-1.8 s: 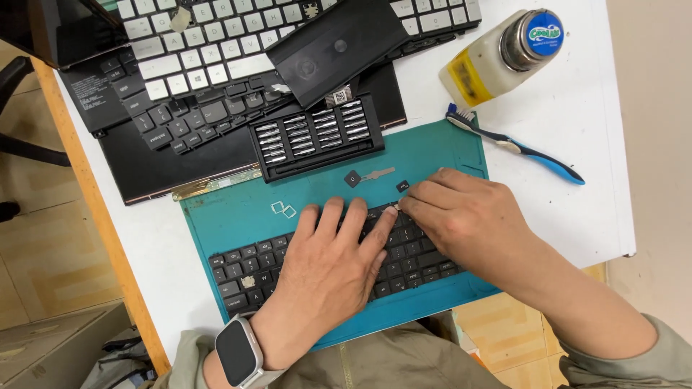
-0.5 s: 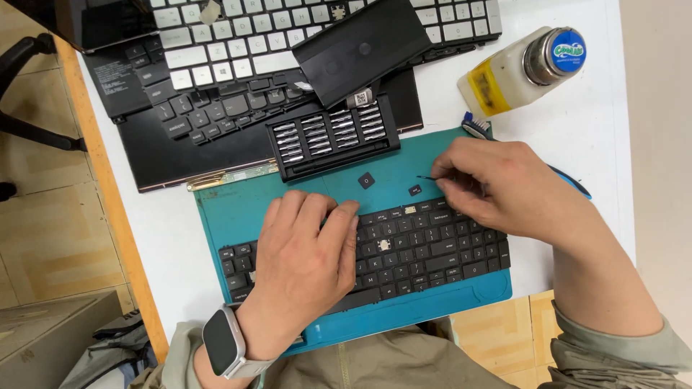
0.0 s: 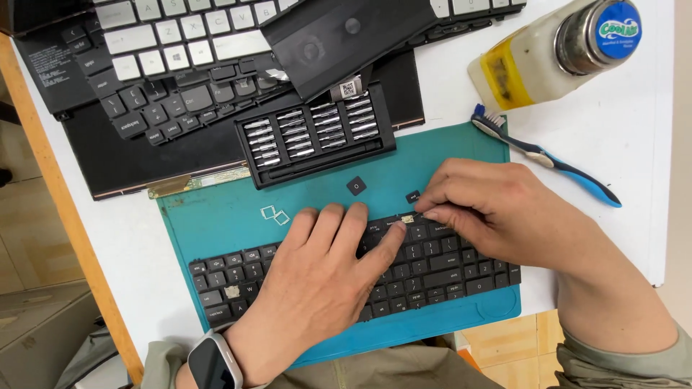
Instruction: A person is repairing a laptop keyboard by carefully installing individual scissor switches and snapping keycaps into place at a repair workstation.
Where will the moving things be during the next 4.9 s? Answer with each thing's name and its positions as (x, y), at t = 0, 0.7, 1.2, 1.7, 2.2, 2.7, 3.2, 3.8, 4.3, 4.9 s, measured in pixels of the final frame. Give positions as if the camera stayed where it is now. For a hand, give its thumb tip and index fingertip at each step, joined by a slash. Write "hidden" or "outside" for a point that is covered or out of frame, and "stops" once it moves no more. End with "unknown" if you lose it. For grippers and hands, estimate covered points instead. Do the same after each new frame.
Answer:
small flat metal blade: (427, 189) (421, 193) (418, 163) (433, 163) stops
small black keycap: (413, 197) (413, 197) (413, 197) (395, 223) hidden hidden hidden hidden hidden hidden
left hand: (367, 261)/(398, 225) (348, 253)/(383, 225) (207, 257)/(225, 231) (262, 339)/(227, 290) (261, 327)/(234, 286) stops
right hand: (430, 212)/(422, 210) (431, 187)/(416, 187) (432, 161)/(422, 157) (397, 228)/(396, 221) (398, 228)/(406, 220) (423, 217)/(397, 228) (429, 207)/(401, 224) (421, 219)/(400, 234) (411, 219)/(404, 233) (448, 212)/(427, 228)

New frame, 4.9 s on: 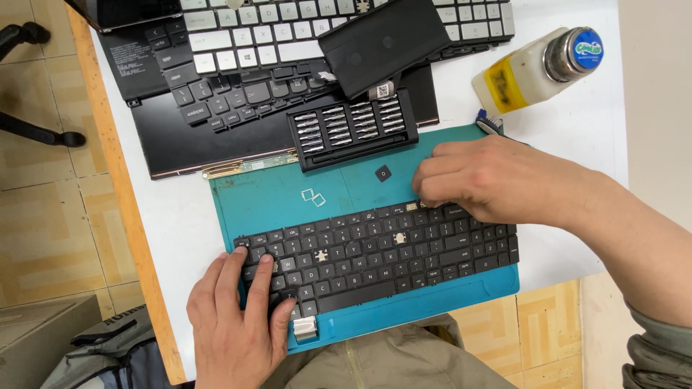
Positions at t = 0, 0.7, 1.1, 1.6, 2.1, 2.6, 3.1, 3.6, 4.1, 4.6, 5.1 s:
blue and white toothbrush: (526, 145) (526, 145) (526, 145) (526, 145) (526, 145) (526, 145) (526, 145) (526, 145) (522, 151) (442, 203) (441, 176)
small black keycap: hidden hidden (448, 203) (419, 198) (409, 206) (406, 206) (408, 205) (404, 223) (374, 228) (360, 202) (355, 197)
left hand: (291, 301)/(268, 260) (288, 303)/(268, 262) (289, 301)/(270, 263) (349, 267)/(361, 233) (383, 249)/(404, 213) (387, 243)/(405, 208) (401, 239)/(394, 209) (396, 243)/(404, 228) (376, 242)/(383, 218) (360, 216)/(366, 192) (358, 210)/(362, 187)
right hand: (457, 192)/(441, 204) (474, 197)/(456, 179) (458, 204)/(450, 204) (423, 200)/(414, 195) (418, 206)/(404, 186) (418, 199)/(402, 186) (412, 214)/(409, 196) (400, 237)/(410, 224) (537, 166)/(547, 149) (483, 202)/(466, 198) (483, 158)/(469, 163)

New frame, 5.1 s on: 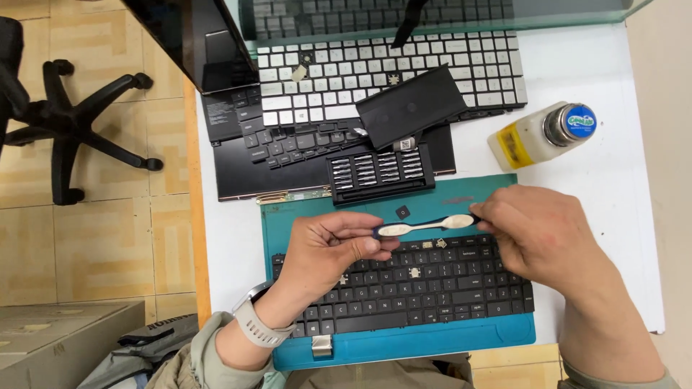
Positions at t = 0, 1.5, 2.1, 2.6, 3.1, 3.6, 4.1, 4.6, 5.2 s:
blue and white toothbrush: (454, 221) (442, 216) (432, 249) (425, 241) (441, 200) (439, 206) (441, 207) (420, 227) (336, 215)
small black keycap: (376, 232) (296, 187) (296, 188) (295, 187) (295, 188) (293, 188) (289, 184) (264, 176) (210, 160)
white plastic scissor clip: hidden hidden (440, 216) (440, 216) (440, 216) (440, 215) hidden hidden (349, 229)
left hand: (378, 243)/(383, 225) (299, 199)/(293, 176) (300, 200)/(293, 175) (298, 200)/(291, 175) (299, 201)/(292, 176) (298, 200)/(290, 176) (292, 195)/(285, 173) (270, 187)/(259, 167) (216, 171)/(201, 151)
right hand: (493, 208)/(480, 212) (448, 229)/(454, 227) (455, 248)/(438, 239) (445, 247)/(446, 237) (455, 213)/(457, 207) (438, 220)/(445, 201) (444, 220)/(449, 210) (449, 232)/(448, 221) (361, 229)/(367, 219)

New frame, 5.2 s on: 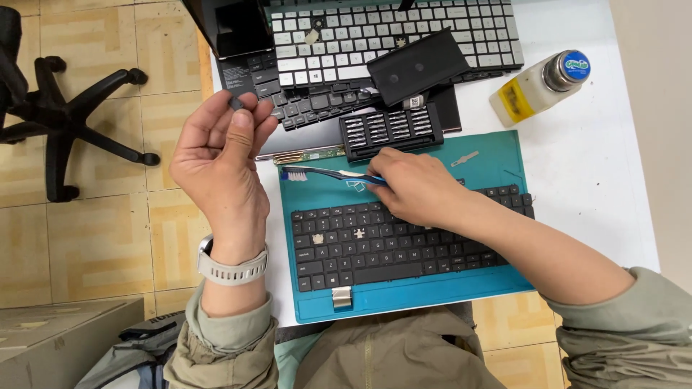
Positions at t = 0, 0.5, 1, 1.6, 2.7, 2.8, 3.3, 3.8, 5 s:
blue and white toothbrush: (348, 175) (370, 161) (465, 161) (486, 157) (488, 151) (473, 172) (473, 167) (480, 158) (504, 194)
small black keycap: (238, 104) (241, 107) (395, 172) (400, 171) (401, 173) (400, 176) (397, 175) (397, 175) (364, 174)
left hand: (244, 114)/(229, 96) (252, 118)/(234, 98) (399, 173)/(399, 152) (400, 179)/(403, 163) (401, 180)/(404, 162) (401, 181)/(404, 165) (398, 181)/(402, 165) (397, 181)/(401, 166) (366, 179)/(366, 168)
right hand: (372, 187)/(376, 180) (383, 175)/(398, 181) (481, 157)/(471, 161) (501, 155)/(491, 154) (503, 150)/(494, 152) (496, 155)/(488, 158) (497, 154)/(488, 156) (500, 154)/(491, 154) (520, 186)/(514, 185)

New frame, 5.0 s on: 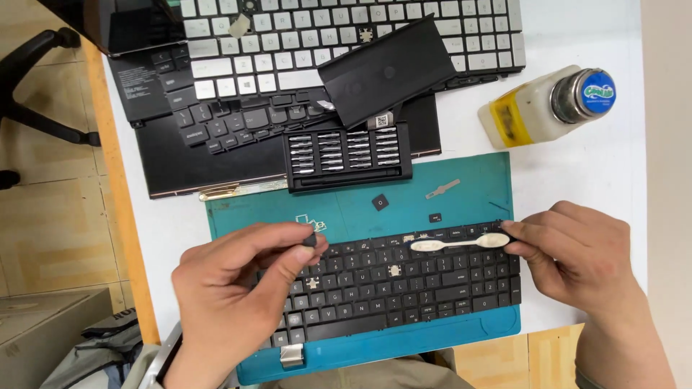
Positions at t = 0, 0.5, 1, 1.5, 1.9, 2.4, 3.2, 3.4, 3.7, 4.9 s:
blue and white toothbrush: (491, 240) (644, 186) (566, 120) (559, 122) (642, 28) (678, 138) (663, 138) (674, 135) (661, 141) (489, 249)
small black keycap: (309, 240) (288, 235) (277, 209) (275, 206) (276, 208) (279, 207) (276, 206) (277, 206) (279, 207) (279, 215)
left hand: (311, 247)/(312, 232) (292, 238)/(285, 233) (278, 212)/(274, 210) (273, 209)/(270, 207) (274, 210)/(271, 209) (276, 211)/(275, 210) (273, 209)/(272, 209) (271, 207)/(272, 209) (274, 208)/(273, 209) (279, 216)/(273, 220)
right hand: (511, 233)/(504, 229) (599, 179)/(640, 141) (613, 119)/(590, 64) (596, 118)/(582, 70) (642, 63)/(615, 33) outside (683, 152)/outside outside (685, 162)/outside (517, 243)/(499, 235)

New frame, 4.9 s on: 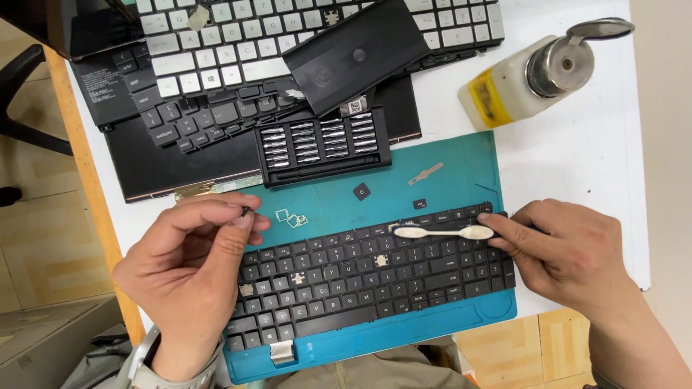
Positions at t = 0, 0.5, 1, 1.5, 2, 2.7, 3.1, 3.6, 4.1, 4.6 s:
blue and white toothbrush: (474, 232) (468, 231) (474, 226) (464, 230) (464, 229) (484, 223) (467, 227) (466, 232) (513, 160) (532, 212)
small black keycap: (245, 211) (245, 210) (249, 208) (249, 209) (247, 207) (250, 206) (251, 203) (251, 204) (285, 205) (336, 295)
left hand: (246, 212)/(240, 216) (244, 211)/(239, 218) (246, 209)/(243, 215) (248, 209)/(243, 214) (248, 209)/(242, 213) (249, 209)/(243, 210) (251, 206)/(245, 207) (250, 204)/(246, 206) (285, 212)/(286, 195) (338, 291)/(331, 313)
right hand: (502, 225)/(483, 218) (500, 225)/(482, 216) (504, 221)/(484, 215) (504, 219)/(483, 213) (506, 220)/(481, 214) (515, 217)/(491, 209) (505, 221)/(485, 214) (500, 229)/(484, 219) (537, 166)/(524, 150) (392, 298)/(368, 287)

